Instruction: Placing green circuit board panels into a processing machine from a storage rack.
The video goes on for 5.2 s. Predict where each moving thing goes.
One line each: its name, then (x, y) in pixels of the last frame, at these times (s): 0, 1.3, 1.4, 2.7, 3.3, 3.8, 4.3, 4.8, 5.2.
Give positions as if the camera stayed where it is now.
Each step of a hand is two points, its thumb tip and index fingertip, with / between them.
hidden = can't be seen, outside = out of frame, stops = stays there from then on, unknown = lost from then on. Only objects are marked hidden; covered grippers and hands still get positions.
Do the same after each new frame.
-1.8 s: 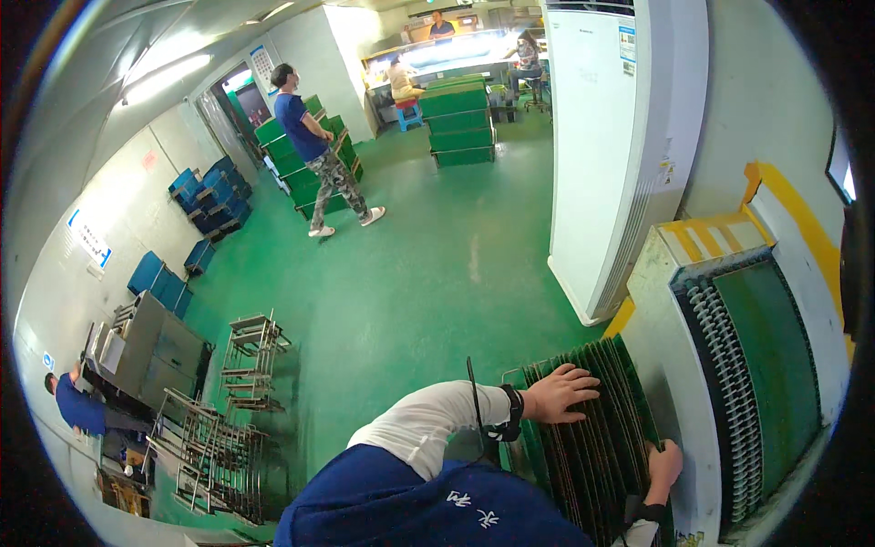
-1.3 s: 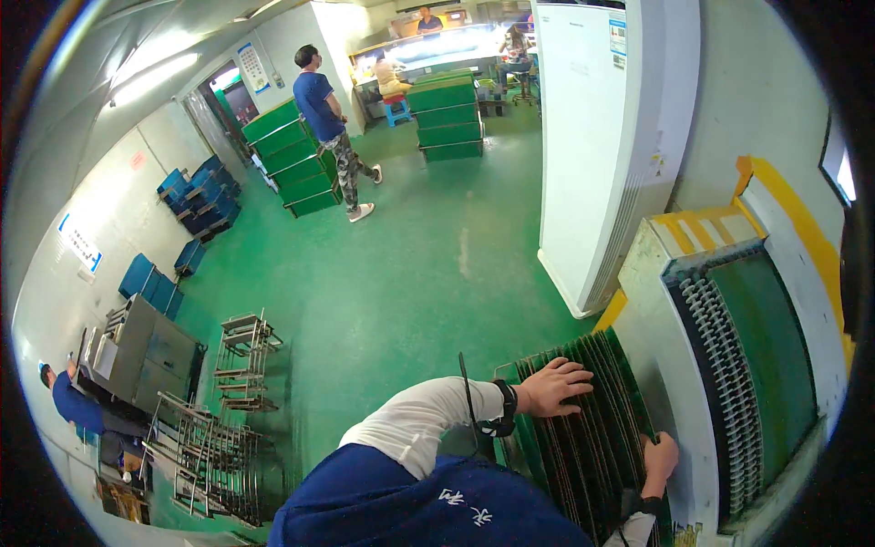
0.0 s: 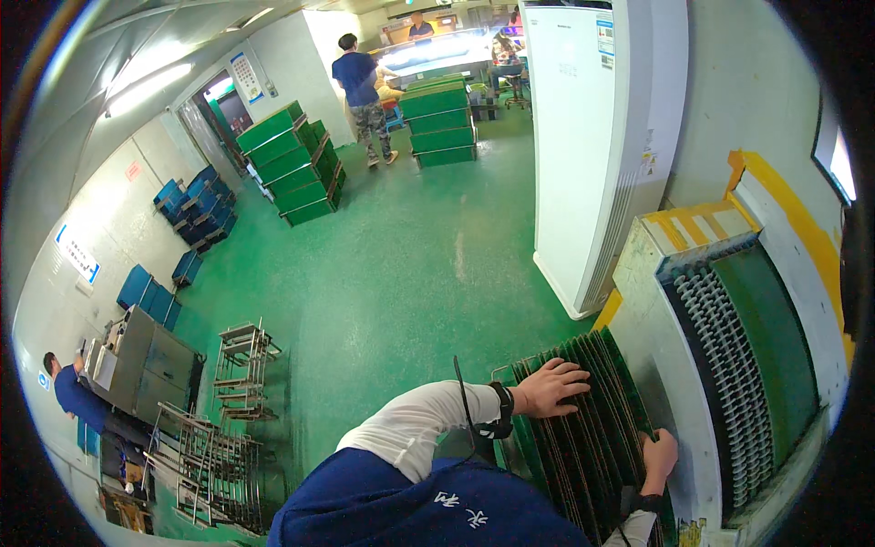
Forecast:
green circuit board panel: (640, 413) (641, 413) (641, 413) (642, 411) (640, 413) (639, 419) (692, 384) (772, 353) (741, 392)
right hand: (644, 437)/(656, 437) (642, 436)/(655, 436) (642, 436)/(655, 436) (643, 437)/(657, 437) (649, 436)/(657, 435) (645, 442)/(653, 440) (744, 448)/(756, 435) (749, 461)/(771, 442) (721, 431)/(719, 431)

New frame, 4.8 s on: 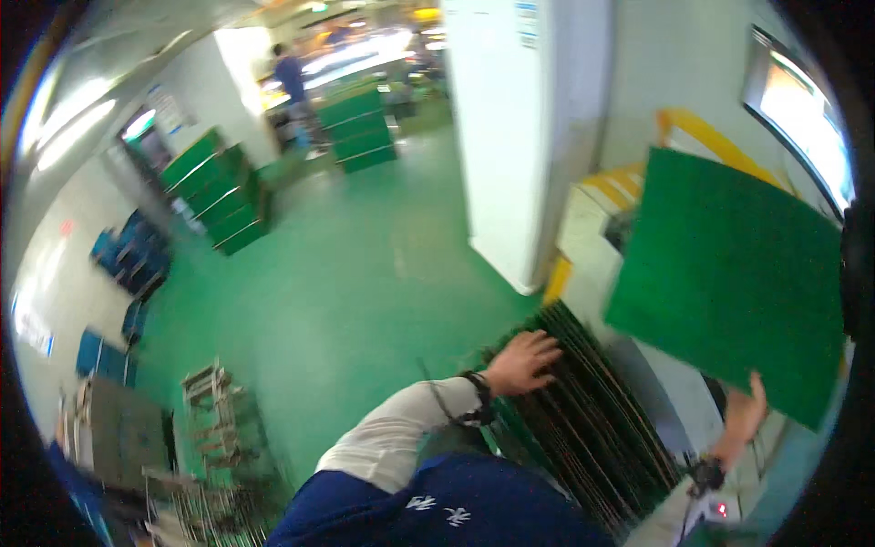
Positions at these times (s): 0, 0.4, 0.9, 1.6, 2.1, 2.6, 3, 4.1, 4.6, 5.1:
green circuit board panel: (731, 280) (725, 320) (724, 311) (730, 306) (735, 300) (717, 285) stops
right hand: (737, 380)/(753, 359) (701, 361)/(699, 361) (676, 346)/(666, 347) (681, 348)/(663, 343) (683, 342)/(665, 338) (646, 342)/(635, 350) (613, 376)/(614, 384) (615, 382)/(621, 382) stops

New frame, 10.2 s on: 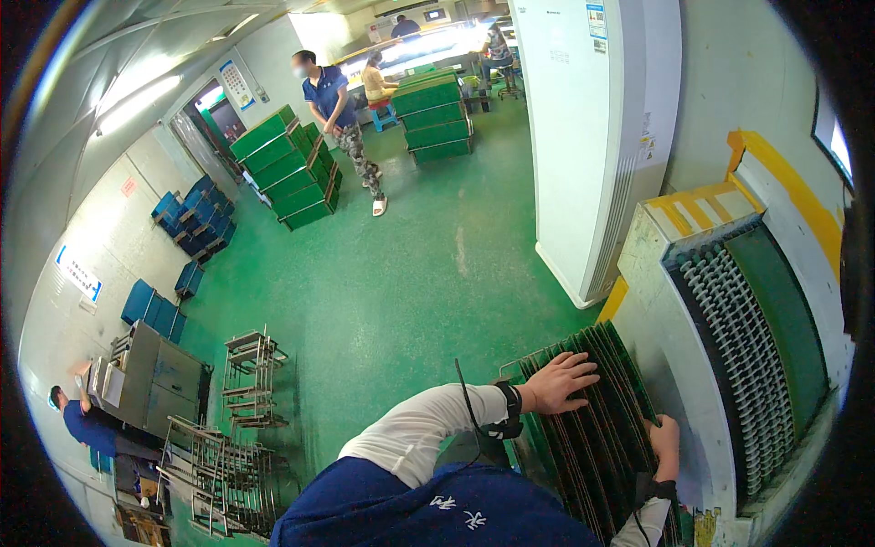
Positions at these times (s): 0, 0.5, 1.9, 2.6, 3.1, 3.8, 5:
green circuit board panel: (644, 402) (645, 403) (645, 404) (636, 408) (647, 412) (795, 310) (792, 376)
right hand: (647, 422)/(653, 422) (647, 423)/(656, 420) (648, 423)/(657, 420) (648, 425)/(654, 424) (667, 423)/(678, 423) (814, 425)/(813, 413) (727, 401)/(711, 396)

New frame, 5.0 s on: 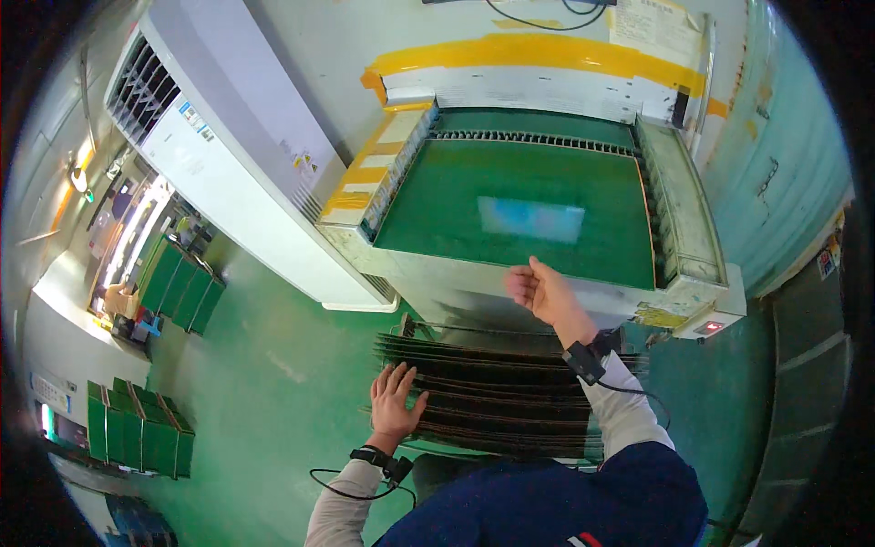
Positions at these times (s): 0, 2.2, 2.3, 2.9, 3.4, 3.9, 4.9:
green circuit board panel: (520, 208) (343, 277) stops
right hand: (533, 257)/(515, 271) (481, 340)/(492, 337) (481, 338)/(492, 336) (484, 327)/(498, 325) (485, 338)/(496, 330) stops

